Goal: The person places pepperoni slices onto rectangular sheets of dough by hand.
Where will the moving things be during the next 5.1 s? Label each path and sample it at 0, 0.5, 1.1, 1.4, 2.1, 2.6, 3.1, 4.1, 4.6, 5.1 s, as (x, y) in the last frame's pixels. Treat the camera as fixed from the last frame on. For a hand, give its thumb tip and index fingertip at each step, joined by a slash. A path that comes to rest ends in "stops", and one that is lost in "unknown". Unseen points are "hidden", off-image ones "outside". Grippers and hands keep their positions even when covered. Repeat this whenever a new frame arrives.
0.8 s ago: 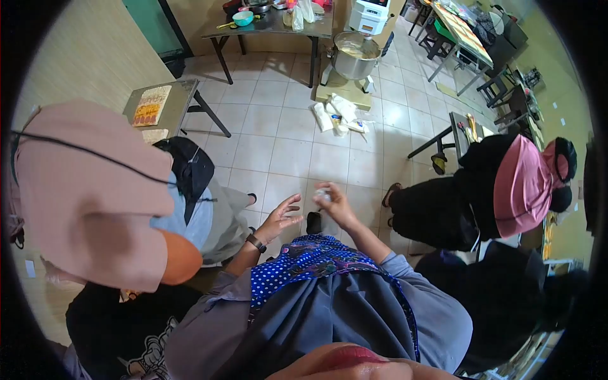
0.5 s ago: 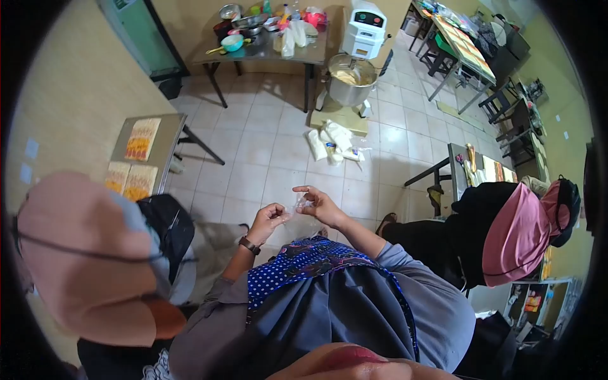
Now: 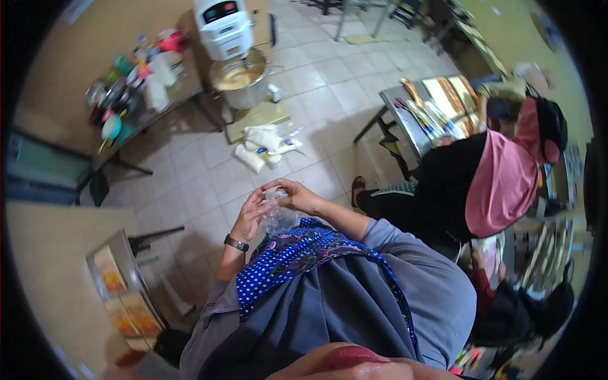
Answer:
clear plastic glove: (278, 211) (308, 99) (378, 38) (386, 29) outside outside (431, 11) (450, 26) (449, 28) (455, 37)
left hand: (270, 203)/(269, 194) (291, 80)/(291, 82) (353, 24)/(353, 25) (381, 22)/(384, 19) outside outside (433, 7)/(434, 7) (442, 24)/(442, 26) (441, 24)/(437, 23) (444, 30)/(440, 30)
right hand: (274, 202)/(266, 186) (319, 106)/(318, 107) (390, 43)/(388, 41) (390, 27)/(387, 29) outside/(399, 1) outside (427, 15)/(427, 15) (448, 19)/(454, 25) (446, 25)/(450, 29) (455, 32)/(465, 43)

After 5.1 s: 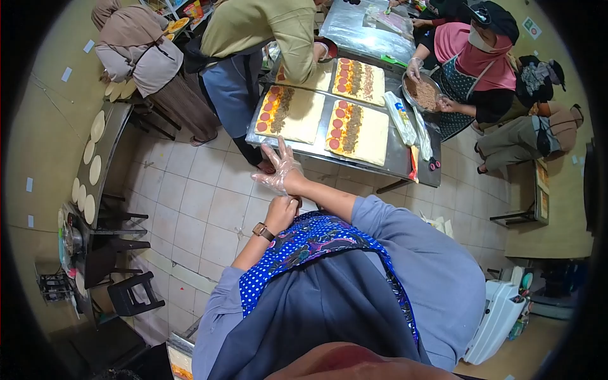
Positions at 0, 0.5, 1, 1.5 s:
clear plastic glove: (282, 171) (324, 144) (333, 156) (349, 169)
left hand: (296, 200)/(298, 208) (283, 188)/(282, 187) (272, 219)/(273, 222) (261, 225)/(263, 225)
right hand: (255, 181)/(264, 144) (310, 148)/(311, 137) (321, 158)/(323, 159) (336, 170)/(340, 172)

